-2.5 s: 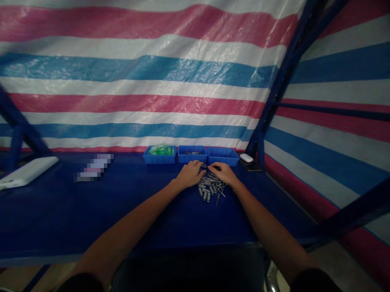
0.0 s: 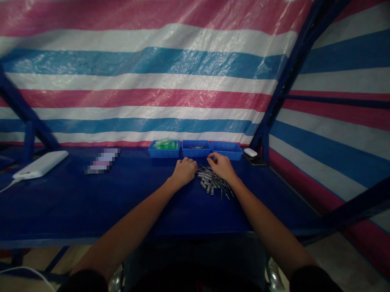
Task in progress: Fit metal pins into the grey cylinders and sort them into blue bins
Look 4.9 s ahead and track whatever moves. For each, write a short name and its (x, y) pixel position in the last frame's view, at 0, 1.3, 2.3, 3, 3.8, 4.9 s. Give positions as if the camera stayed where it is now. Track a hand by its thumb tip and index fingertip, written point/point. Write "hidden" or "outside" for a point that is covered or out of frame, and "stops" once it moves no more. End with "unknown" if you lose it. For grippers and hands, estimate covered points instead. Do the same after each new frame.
thin metal pin: hidden hidden (199, 167) (209, 151) hidden hidden
left hand: (196, 169)/(196, 170) (196, 163)/(197, 164) (194, 167)/(193, 169) (196, 164)/(197, 168) (198, 170)/(199, 171) (197, 161)/(197, 166)
right hand: (209, 159)/(209, 157) (203, 161)/(204, 165) (205, 163)/(204, 160) (215, 150)/(216, 153) (215, 169)/(209, 169) (204, 164)/(204, 165)

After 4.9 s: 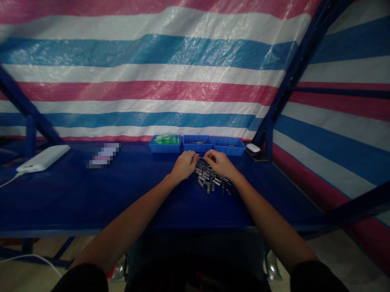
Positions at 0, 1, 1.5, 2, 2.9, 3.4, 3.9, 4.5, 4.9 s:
left hand: (198, 156)/(198, 162) (207, 162)/(206, 164) (188, 161)/(191, 160) (189, 164)/(192, 160) (197, 155)/(198, 154) (199, 156)/(199, 157) (191, 155)/(192, 160) (190, 155)/(191, 158) (191, 161)/(195, 159)
right hand: (205, 159)/(205, 160) (217, 178)/(217, 157) (197, 163)/(194, 161) (201, 163)/(199, 162) (200, 162)/(199, 161) (201, 161)/(200, 158) (196, 160)/(196, 161) (194, 174)/(189, 170) (210, 154)/(207, 148)

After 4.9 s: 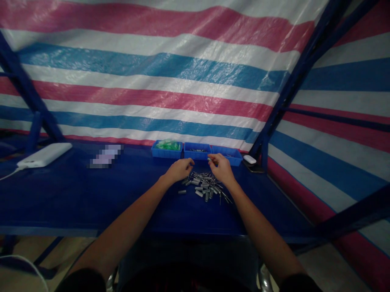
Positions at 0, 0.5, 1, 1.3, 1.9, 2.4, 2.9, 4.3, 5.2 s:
left hand: (191, 168)/(194, 166) (196, 165)/(197, 163) (189, 174)/(190, 175) (190, 175)/(193, 169) (188, 175)/(189, 178) (193, 163)/(194, 166) (195, 162)/(196, 164) (190, 169)/(186, 171) (199, 163)/(197, 166)
right hand: (209, 162)/(207, 156) (200, 162)/(197, 159) (205, 159)/(206, 161) (209, 160)/(209, 163) (200, 167)/(203, 170) (197, 167)/(197, 168) (200, 161)/(201, 165) (199, 162)/(199, 163) (199, 167)/(198, 165)

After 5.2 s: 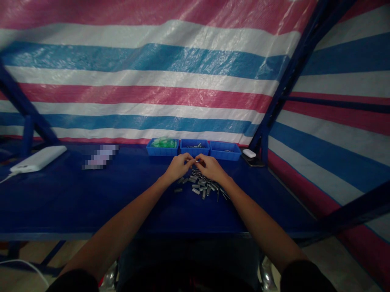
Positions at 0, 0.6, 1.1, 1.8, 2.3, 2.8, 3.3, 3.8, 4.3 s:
left hand: (195, 160)/(194, 163) (193, 158)/(193, 163) (191, 167)/(192, 167) (191, 169)/(191, 169) (189, 157)/(187, 164) (192, 165)/(194, 163) (190, 167)/(192, 164) (188, 165)/(187, 167) (190, 156)/(188, 166)
right hand: (196, 163)/(194, 162) (200, 157)/(200, 161) (223, 146)/(228, 142) (195, 167)/(194, 165) (196, 164)/(196, 164) (197, 163)/(197, 164) (200, 165)/(199, 164) (195, 166)/(193, 166) (197, 158)/(197, 162)

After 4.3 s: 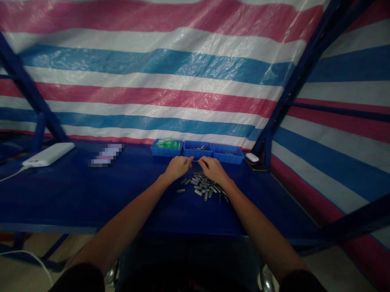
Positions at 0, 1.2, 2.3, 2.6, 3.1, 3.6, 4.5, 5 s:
thin metal pin: (196, 161) (201, 165) (199, 161) (204, 158) (215, 153) hidden hidden hidden
left hand: (193, 158)/(190, 168) (195, 165)/(198, 160) (196, 163)/(196, 164) (196, 166)/(195, 168) (190, 171)/(191, 173) (192, 163)/(193, 165) (200, 170)/(201, 173) (187, 166)/(186, 163)
right hand: (200, 160)/(200, 164) (207, 164)/(206, 167) (201, 163)/(201, 165) (210, 156)/(209, 160) (216, 155)/(217, 155) (200, 166)/(201, 167) (225, 150)/(228, 149) (203, 164)/(204, 162)

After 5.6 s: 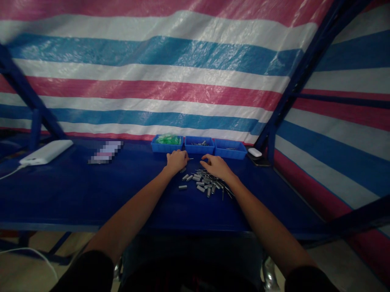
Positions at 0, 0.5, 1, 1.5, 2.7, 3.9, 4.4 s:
thin metal pin: (190, 159) (199, 161) (199, 157) (199, 157) hidden hidden hidden
left hand: (189, 159)/(187, 158) (193, 159)/(194, 162) (196, 157)/(197, 160) (195, 159)/(199, 160) (196, 160)/(197, 161) (197, 158)/(201, 153) (193, 160)/(197, 160)

